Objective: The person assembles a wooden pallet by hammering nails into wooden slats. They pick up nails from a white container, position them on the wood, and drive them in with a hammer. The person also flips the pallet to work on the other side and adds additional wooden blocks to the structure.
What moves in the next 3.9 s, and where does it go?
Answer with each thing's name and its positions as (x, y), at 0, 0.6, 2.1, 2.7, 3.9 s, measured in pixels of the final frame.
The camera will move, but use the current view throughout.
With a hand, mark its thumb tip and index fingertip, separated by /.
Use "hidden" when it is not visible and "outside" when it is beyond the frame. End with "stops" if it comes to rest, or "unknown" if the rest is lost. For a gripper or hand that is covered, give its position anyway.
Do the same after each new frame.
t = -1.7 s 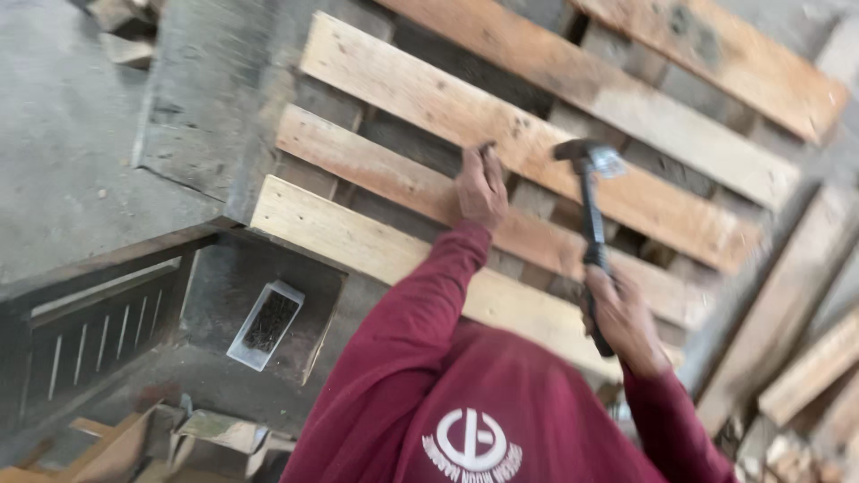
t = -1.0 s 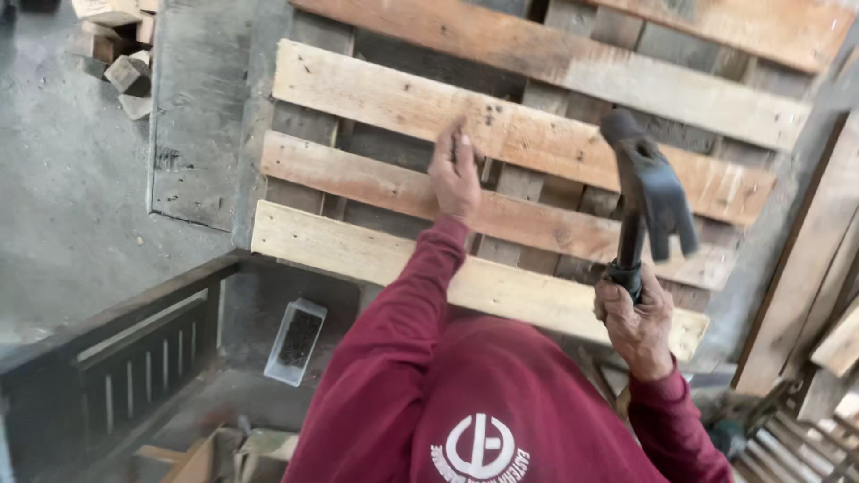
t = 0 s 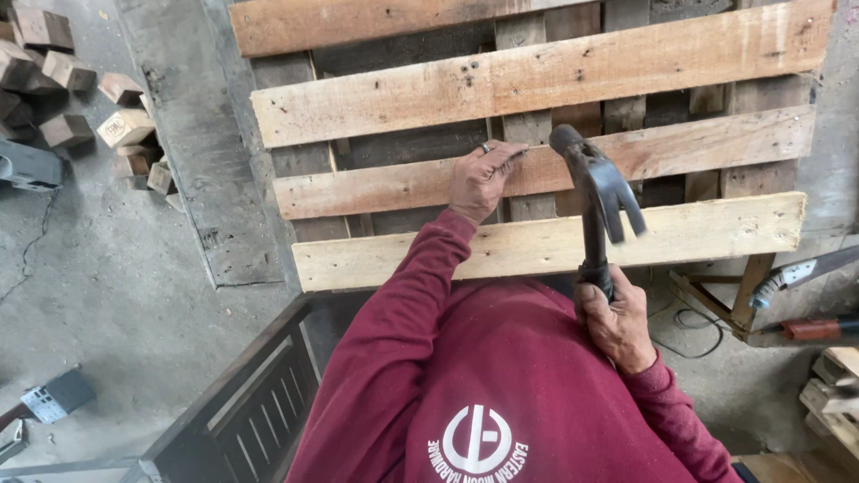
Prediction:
claw hammer with black grip: (593, 215) (757, 321) (643, 212) (620, 206) (637, 207)
bunch of nails: (503, 157) hidden (491, 146) (520, 192) (532, 197)
left hand: (518, 163)/(522, 149) (472, 119)/(481, 120) (480, 120)/(496, 124) (510, 171)/(515, 167) (555, 184)/(549, 175)
right hand: (585, 287)/(581, 284) (607, 317)/(599, 310) (620, 290)/(613, 285) (640, 268)/(635, 264) (674, 275)/(667, 261)

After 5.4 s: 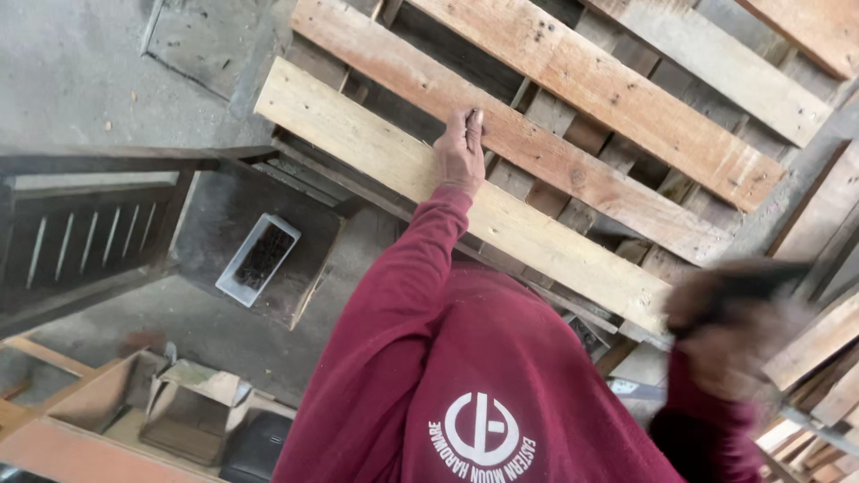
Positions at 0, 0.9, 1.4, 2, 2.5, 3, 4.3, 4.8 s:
claw hammer with black grip: (758, 282) (587, 183) (534, 219) (586, 215) (666, 235) (616, 221) (473, 212) (430, 208)
bunch of nails: hidden (492, 146) (486, 143) (482, 130) hidden hidden (361, 212) (330, 263)
left hand: (479, 111)/(477, 109) (512, 148)/(511, 139) (502, 144)/(509, 132) (506, 135)/(513, 124) (486, 85)/(489, 82) (488, 84)/(488, 82) (358, 190)/(367, 195) (315, 252)/(322, 249)
right hand: (675, 284)/(672, 292) (577, 238)/(572, 240) (513, 268)/(508, 282) (542, 299)/(532, 271) (588, 316)/(571, 318) (560, 307)/(548, 314) (461, 262)/(472, 258) (417, 247)/(429, 239)

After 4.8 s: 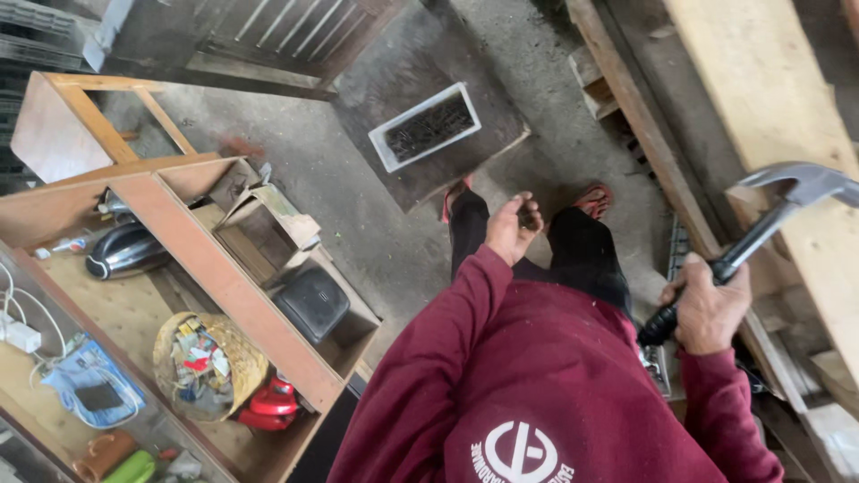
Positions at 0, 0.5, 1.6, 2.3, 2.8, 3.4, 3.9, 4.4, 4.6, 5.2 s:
claw hammer with black grip: (758, 235) (522, 201) hidden hidden (505, 192) (505, 192) (505, 192) (505, 192) (505, 192) hidden
wooden pallet: (792, 121) (792, 121) (792, 121) (830, 97) outside outside outside outside outside outside
bunch of nails: (526, 216) (460, 138) hidden hidden hidden hidden hidden hidden hidden hidden
left hand: (518, 197)/(527, 198) (471, 138)/(459, 124) (640, 238)/(652, 230) (810, 244)/(826, 236) (801, 233)/(815, 224) (720, 200)/(722, 201) (753, 219)/(750, 210) (798, 298)/(798, 271) (836, 371)/(849, 343) outside
right hand: (690, 263)/(707, 261) (507, 214)/(512, 216) (616, 250)/(623, 241) (807, 277)/(847, 268) (795, 247)/(826, 242) (790, 258)/(806, 264) (812, 320)/(781, 296) (795, 381)/(771, 359) (810, 444)/(779, 420) outside

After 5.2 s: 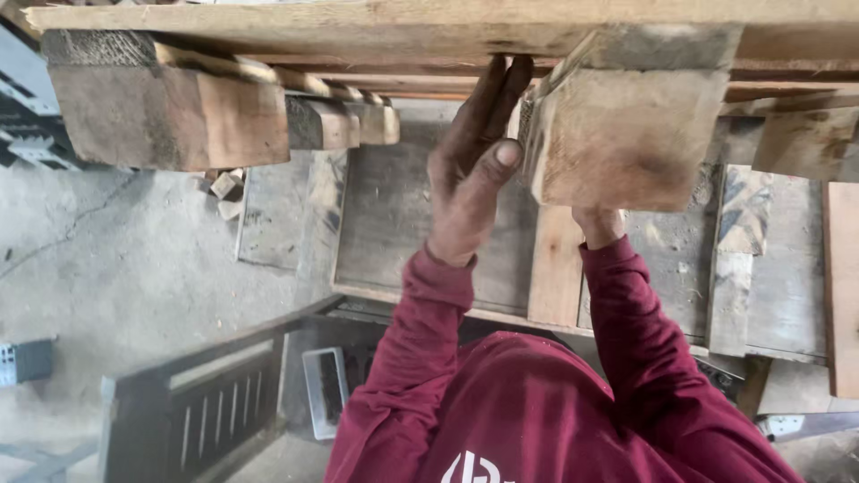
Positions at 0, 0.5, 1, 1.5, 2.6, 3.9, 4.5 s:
wooden pallet: (537, 87) (554, 75) (521, 81) (453, 137) (489, 98) (480, 110) (488, 142)
left hand: (509, 145)/(490, 76) (511, 119)/(530, 67) (551, 129)/(525, 69) (438, 140)/(433, 129) (459, 97)/(472, 111) (419, 171)/(410, 169) (479, 248)/(469, 248)
right hand: (599, 143)/(596, 115) (615, 143)/(594, 120) (590, 121)/(584, 109) (520, 182)/(503, 192) (517, 130)/(512, 127) (447, 250)/(456, 248) (550, 292)/(547, 282)

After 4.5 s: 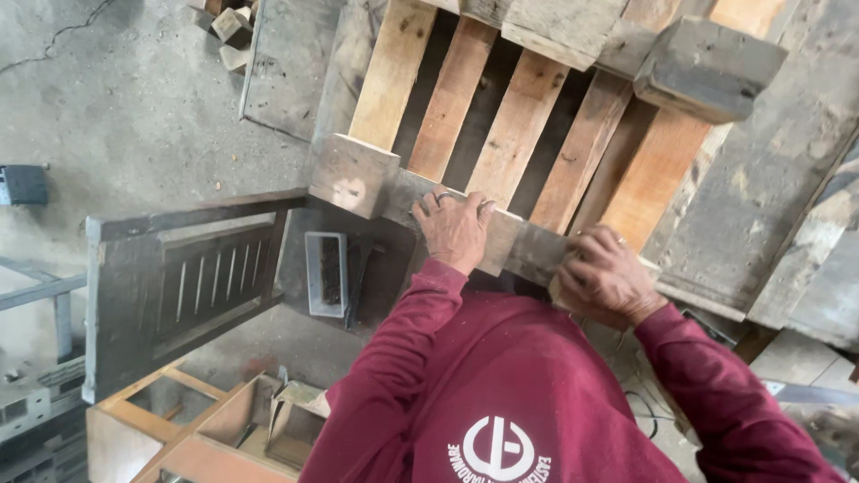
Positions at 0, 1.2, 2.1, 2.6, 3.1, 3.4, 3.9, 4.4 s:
wooden pallet: (550, 60) outside outside outside (515, 88) (510, 97) (509, 92) (530, 91)
left hand: (492, 206)/(478, 201) outside outside (497, 221)/(509, 140) (524, 167)/(474, 103) (529, 171)/(475, 116) (519, 141)/(492, 118) (427, 175)/(440, 163)
right hand: (566, 281)/(567, 268) (537, 48)/outside (507, 7)/outside (567, 170)/(608, 119) (566, 247)/(579, 167) (580, 255)/(574, 189) (582, 233)/(586, 172) (548, 272)/(575, 218)

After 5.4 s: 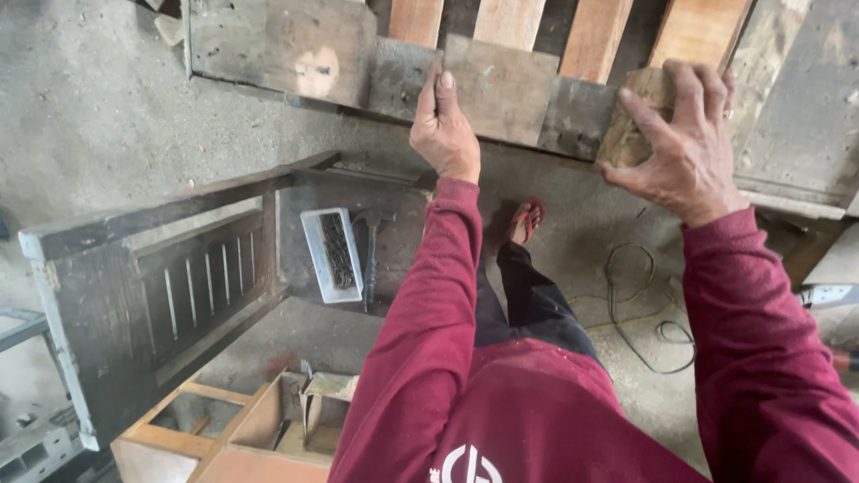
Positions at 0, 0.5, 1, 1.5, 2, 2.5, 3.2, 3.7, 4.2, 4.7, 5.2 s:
claw hammer with black grip: (370, 255) (370, 255) (370, 255) (370, 255) (394, 235) (389, 246) (365, 216) (359, 254) (399, 197) (390, 139) (400, 126)
wooden pallet: (510, 34) (516, 21) (557, 19) outside stops
left hand: (444, 76)/(434, 62) (447, 106)/(439, 90) (461, 105)/(460, 83) (430, 236)/(420, 230) (412, 258)/(402, 252) (375, 241)/(377, 246) outside outside outside outside outside
right hand: (604, 170)/(623, 100) (619, 182)/(644, 121) (586, 175)/(608, 132) (473, 271)/(466, 260) (422, 262)/(420, 265) (406, 277)/(408, 273) (407, 239)/(414, 213) (397, 246)/(403, 219) (390, 204)/(395, 201) (378, 176)/(385, 176) (396, 166)/(381, 186)

